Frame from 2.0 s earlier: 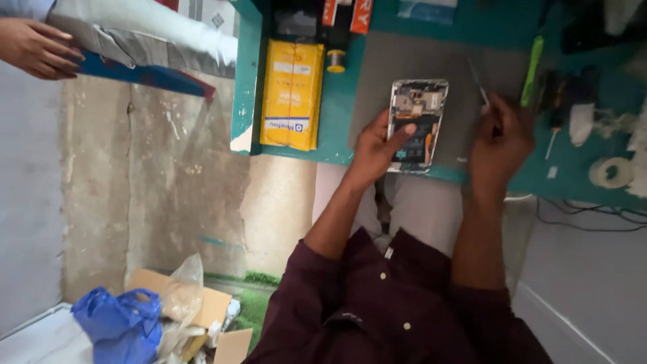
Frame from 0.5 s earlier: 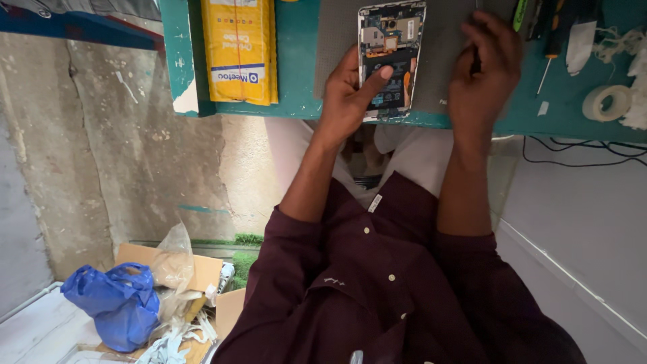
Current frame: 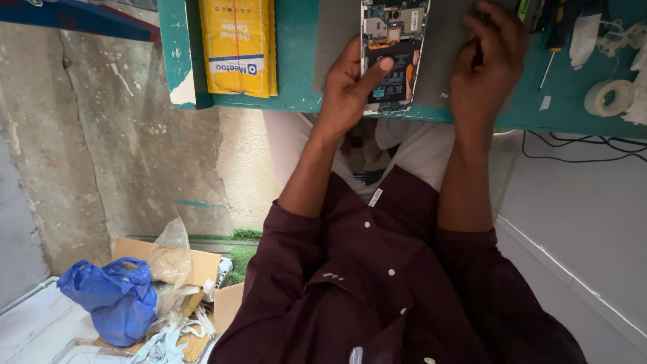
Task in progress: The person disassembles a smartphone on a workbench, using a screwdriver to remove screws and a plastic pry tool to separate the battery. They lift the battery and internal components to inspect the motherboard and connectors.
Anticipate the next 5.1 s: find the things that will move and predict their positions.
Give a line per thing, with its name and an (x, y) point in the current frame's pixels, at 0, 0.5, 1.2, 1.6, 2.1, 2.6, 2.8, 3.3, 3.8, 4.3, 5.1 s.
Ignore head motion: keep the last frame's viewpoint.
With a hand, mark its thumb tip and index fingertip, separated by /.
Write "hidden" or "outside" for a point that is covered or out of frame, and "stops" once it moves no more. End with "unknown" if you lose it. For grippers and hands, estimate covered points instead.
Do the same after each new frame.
opened smartphone with exposed battery: (392, 53) (392, 53) (390, 53) (389, 51) (388, 51) (387, 51) (388, 52) (379, 47) (372, 41) (375, 44) (378, 48)
metal tweezers: (478, 20) (477, 21) (480, 17) (490, 14) (497, 19) (500, 20) (498, 23) (493, 29) (488, 36) stops
left hand: (388, 62)/(392, 40) (387, 61)/(393, 42) (385, 60)/(390, 36) (385, 59)/(390, 36) (384, 61)/(389, 40) (383, 61)/(388, 38) (382, 61)/(386, 37) (366, 50)/(370, 21) (359, 44)/(365, 22) (350, 41)/(362, 26) (383, 66)/(368, 27)
right hand: (475, 44)/(467, 20) (474, 39)/(467, 20) (477, 33)/(475, 18) (485, 27)/(484, 19) (486, 27)/(494, 11) (492, 30)/(501, 10) (487, 31)/(495, 15) (439, 47)/(452, 31) (374, 104)/(436, 38) (380, 93)/(415, 49) (380, 92)/(415, 54)

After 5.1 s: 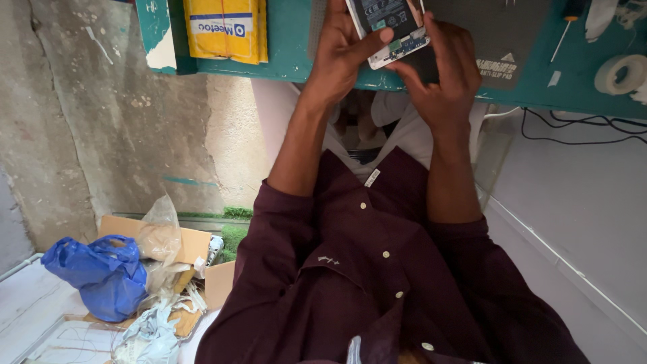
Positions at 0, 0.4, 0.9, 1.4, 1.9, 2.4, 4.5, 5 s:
left hand: (388, 34)/outside (385, 31)/outside (384, 27)/(386, 18) (382, 28)/(383, 34) (388, 34)/(384, 25) (390, 32)/(376, 54) (375, 21)/(371, 8) (383, 28)/outside
right hand: (385, 64)/(426, 18) (386, 60)/(428, 22) (393, 57)/(425, 30) (394, 56)/(425, 29) (401, 57)/(404, 55) (406, 62)/(399, 58) unknown

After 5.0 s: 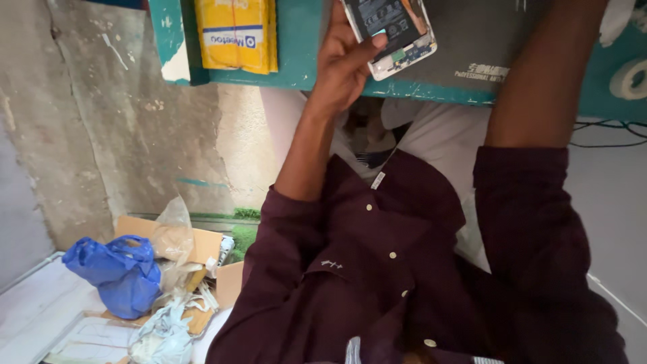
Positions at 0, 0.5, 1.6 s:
dark bottle with white and yellow label: hidden (563, 12) (461, 78)
left hand: (382, 43)/outside (373, 33)/outside (367, 34)/(374, 38)

